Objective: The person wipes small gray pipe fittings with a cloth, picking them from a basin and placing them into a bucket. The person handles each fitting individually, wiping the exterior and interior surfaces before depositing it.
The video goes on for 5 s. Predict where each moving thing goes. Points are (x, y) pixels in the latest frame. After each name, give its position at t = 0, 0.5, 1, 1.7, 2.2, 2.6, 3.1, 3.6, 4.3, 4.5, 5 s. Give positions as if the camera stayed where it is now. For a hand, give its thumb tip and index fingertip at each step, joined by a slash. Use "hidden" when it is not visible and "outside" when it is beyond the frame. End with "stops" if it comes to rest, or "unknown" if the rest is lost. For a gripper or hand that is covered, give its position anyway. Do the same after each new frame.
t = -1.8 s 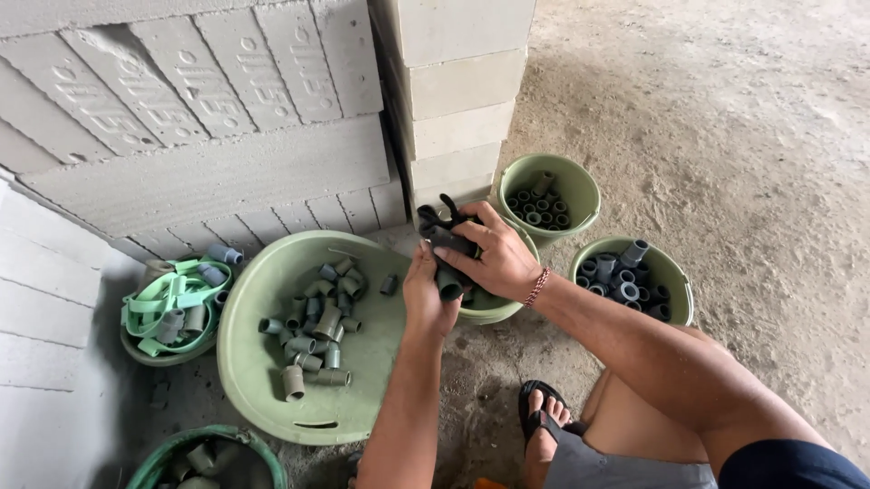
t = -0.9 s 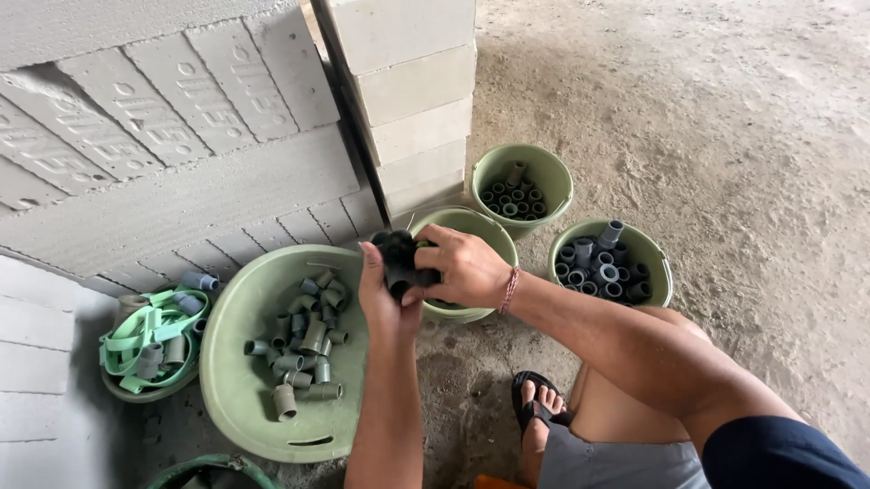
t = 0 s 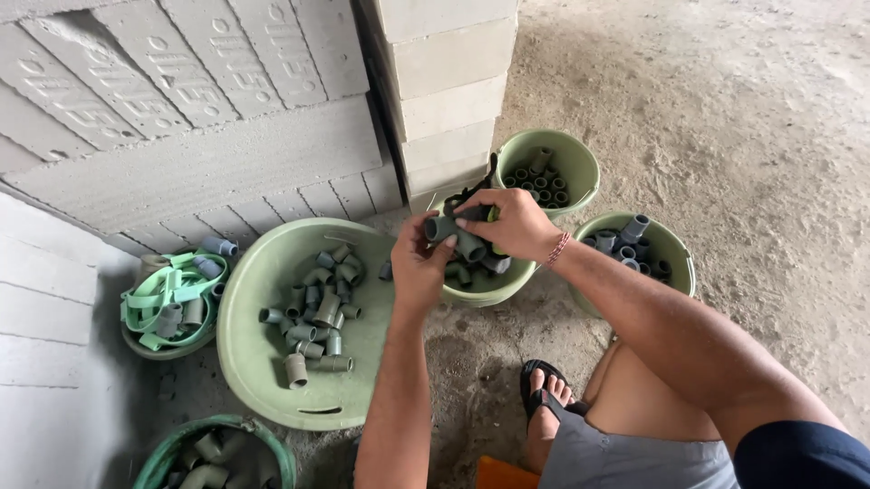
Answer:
black and lime-green glove used as a cloth: (487, 231) (485, 271) (509, 254) (479, 232) (471, 246) (470, 232) (437, 188) (487, 240) (465, 239) (482, 252) (463, 222)
gray pipe elbow fitting: hidden hidden hidden hidden hidden (323, 280) (414, 217) (457, 217) (429, 218) (432, 222) (454, 253)
left hand: (449, 237)/(435, 214) (450, 238)/(432, 229) (455, 239)/(449, 244) (353, 300)/(344, 297) (365, 280)/(357, 266) (333, 281)/(319, 276) (421, 228)/(423, 217) (463, 233)/(444, 197) (435, 234)/(415, 214) (432, 231)/(415, 207) (455, 242)/(472, 241)
right hand: (462, 222)/(459, 211) (442, 248)/(446, 217) (473, 249)/(467, 222) (468, 256)/(465, 231) (461, 266)/(454, 246) (464, 251)/(454, 230) (456, 221)/(427, 185) (472, 172)/(468, 172) (432, 224)/(443, 211) (454, 198)/(451, 204) (446, 231)/(453, 214)

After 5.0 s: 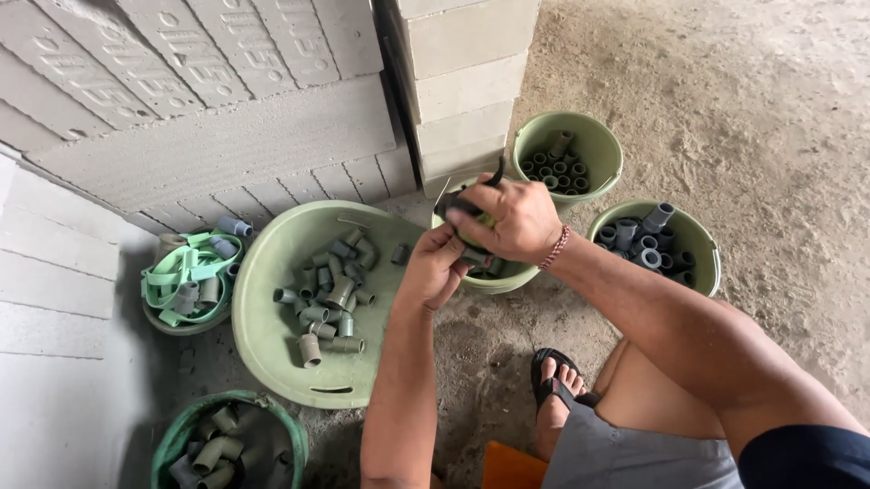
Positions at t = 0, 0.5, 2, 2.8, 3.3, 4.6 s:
black and lime-green glove used as a cloth: (472, 211) (464, 216) (459, 232) (461, 215) (478, 215) (457, 361)
gray pipe elbow fitting: (462, 242) (467, 258) (446, 262) (441, 225) (455, 224) (419, 186)
left hand: (463, 231)/(481, 229) (461, 227)/(474, 224) (433, 215)/(457, 227) (416, 220)/(431, 217) (427, 210)/(442, 204) (428, 193)/(422, 186)
right hand: (454, 219)/(461, 202) (455, 236)/(448, 197) (451, 246)/(441, 224) (458, 226)/(463, 207) (465, 202)/(469, 202) (485, 353)/(423, 366)

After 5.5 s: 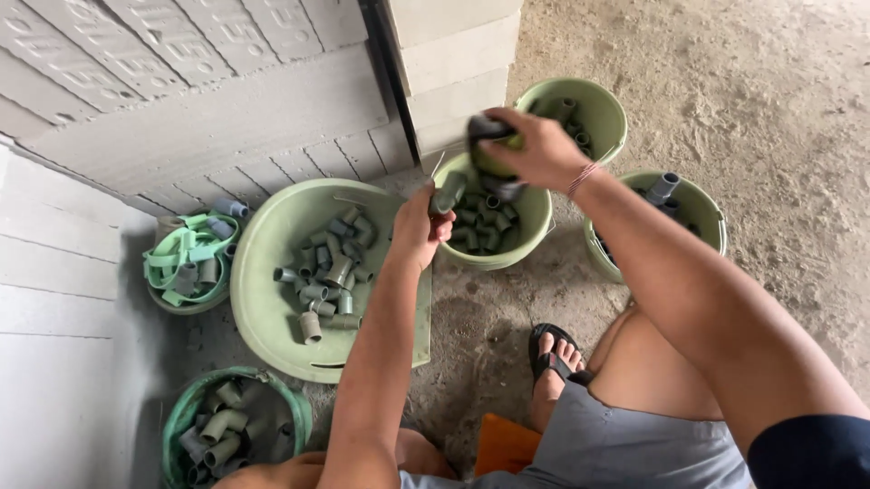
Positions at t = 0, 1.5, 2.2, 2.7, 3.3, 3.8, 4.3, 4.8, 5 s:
black and lime-green glove used as a cloth: (492, 152) (460, 173) (433, 225) (404, 257) (370, 420) (415, 140) (663, 250) (660, 309) (511, 187)
gray pipe elbow fitting: (447, 194) (450, 199) hidden hidden hidden (437, 146) (489, 195) hidden hidden
left hand: (437, 188)/(448, 196) (460, 173)/(469, 175) (433, 181)/(443, 171) (451, 191)/(447, 182) (443, 176)/(447, 170) (406, 145)/(416, 144) (582, 246)/(583, 242) (626, 343)/(651, 347) (508, 209)/(518, 194)
right hand: (486, 162)/(481, 128) (458, 153)/(447, 131) (430, 238)/(418, 206) (420, 239)/(412, 219) (385, 421)/(363, 419) (425, 174)/(405, 155) (504, 203)/(511, 199) (481, 189)/(487, 174) (513, 108)/(512, 104)

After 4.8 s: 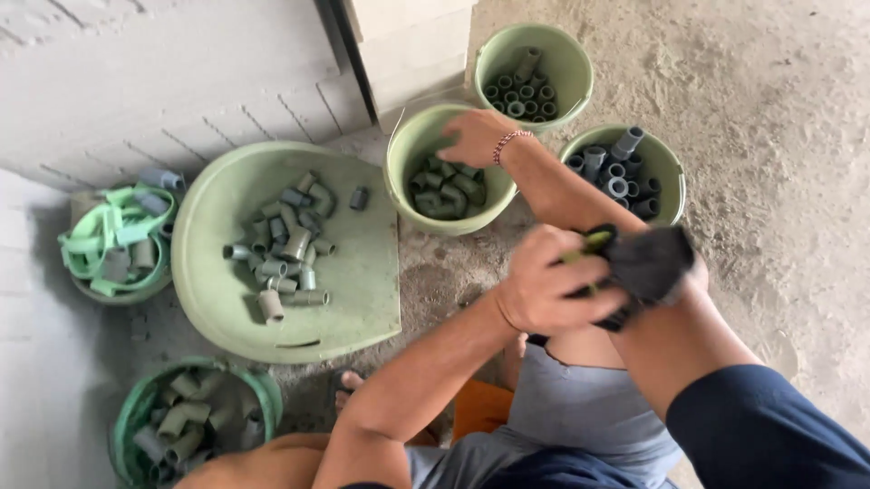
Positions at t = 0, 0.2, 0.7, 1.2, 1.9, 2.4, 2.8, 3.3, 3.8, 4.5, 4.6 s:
black and lime-green glove used as a cloth: (633, 268) (473, 146) (502, 115) (474, 162) (457, 118) (432, 117) (439, 107) (418, 115) (409, 171) (400, 169) (409, 170)
gray-green pipe elbow fitting: (296, 243) (296, 243) (296, 243) (296, 243) (296, 243) (296, 243) (296, 243) (293, 169) (381, 167) (357, 167) (362, 162)
left hand: (600, 305)/(624, 306) (471, 172)/(481, 154) (475, 141)/(481, 118) (451, 167)/(463, 158) (372, 195)/(370, 185) (328, 256)/(332, 237) (325, 252)/(328, 249) (295, 183)/(272, 183) (339, 140)/(375, 158) (328, 136)/(351, 161) (305, 146)/(340, 162)
right hand: (441, 151)/(445, 134) (470, 57)/(468, 54) (513, 62)/(523, 66) (440, 182)/(433, 175) (447, 95)/(459, 80) (438, 125)/(413, 89) (428, 110)/(425, 76) (408, 113)/(397, 86) (378, 191)/(365, 132) (373, 174)/(374, 128) (381, 159)/(375, 124)

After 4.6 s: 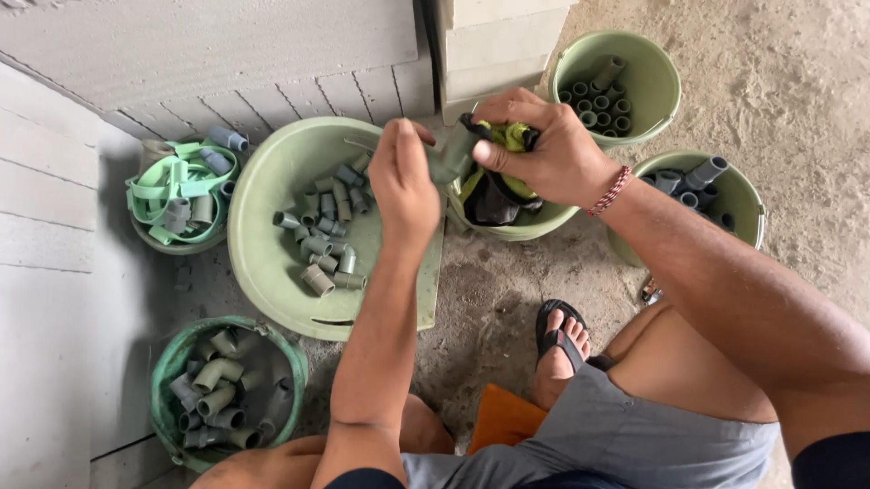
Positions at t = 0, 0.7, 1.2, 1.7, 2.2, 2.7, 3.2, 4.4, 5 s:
black and lime-green glove used as a cloth: (499, 170) (505, 130) (533, 144) (509, 152) (506, 107) (513, 161) (540, 135) (601, 115) (584, 122)
gray-green pipe elbow fitting: (453, 153) (460, 106) (489, 141) (478, 128) (457, 127) (423, 106) (469, 118) hidden hidden
left hand: (402, 128)/(430, 149) (472, 140)/(475, 100) (499, 152)/(479, 112) (478, 137)/(480, 116) (436, 115)/(448, 130) (398, 115)/(404, 98) (449, 124)/(457, 117) (429, 197)/(424, 181) (438, 227)/(434, 236)
right hand: (474, 154)/(472, 116) (482, 157)/(476, 81) (509, 76)/(518, 103) (499, 102)/(501, 100) (494, 134)/(486, 99) (486, 129)/(490, 131) (502, 124)/(505, 97) (575, 115)/(580, 92) (565, 128)/(565, 105)

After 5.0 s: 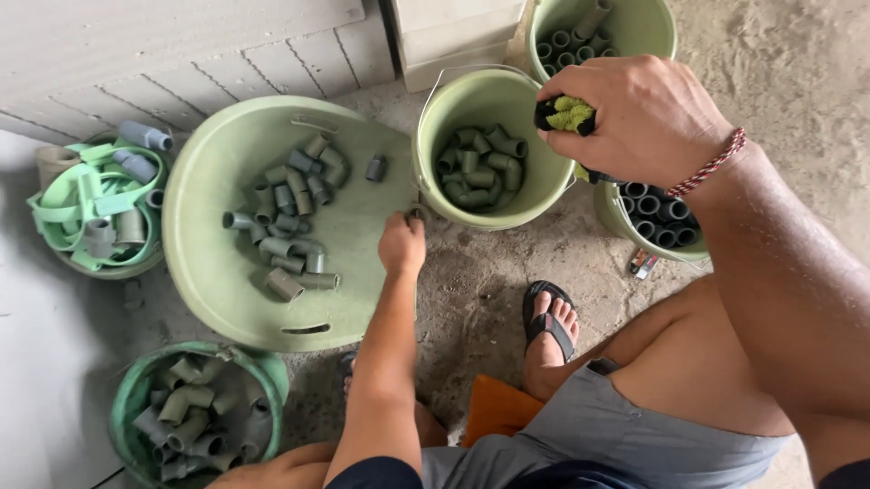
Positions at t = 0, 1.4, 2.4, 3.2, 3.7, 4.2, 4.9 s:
black and lime-green glove used as a cloth: (570, 122) (520, 158) (469, 173) (575, 114) (466, 201) (498, 195) (514, 218)
gray-green pipe elbow fitting: hidden (253, 258) (279, 169) (458, 164) (450, 170) (442, 177) (457, 170)
left hand: (411, 218)/(408, 226) (276, 259)/(247, 257) (250, 180)/(262, 166) (422, 156)/(446, 158) (434, 152)/(457, 164) (419, 144)/(437, 188) (415, 167)/(451, 138)
right hand: (546, 132)/(546, 99) (492, 173)/(499, 136) (442, 193)/(455, 146) (589, 47)/(585, 38) (473, 211)/(460, 157) (479, 200)/(497, 131) (504, 109)/(524, 159)

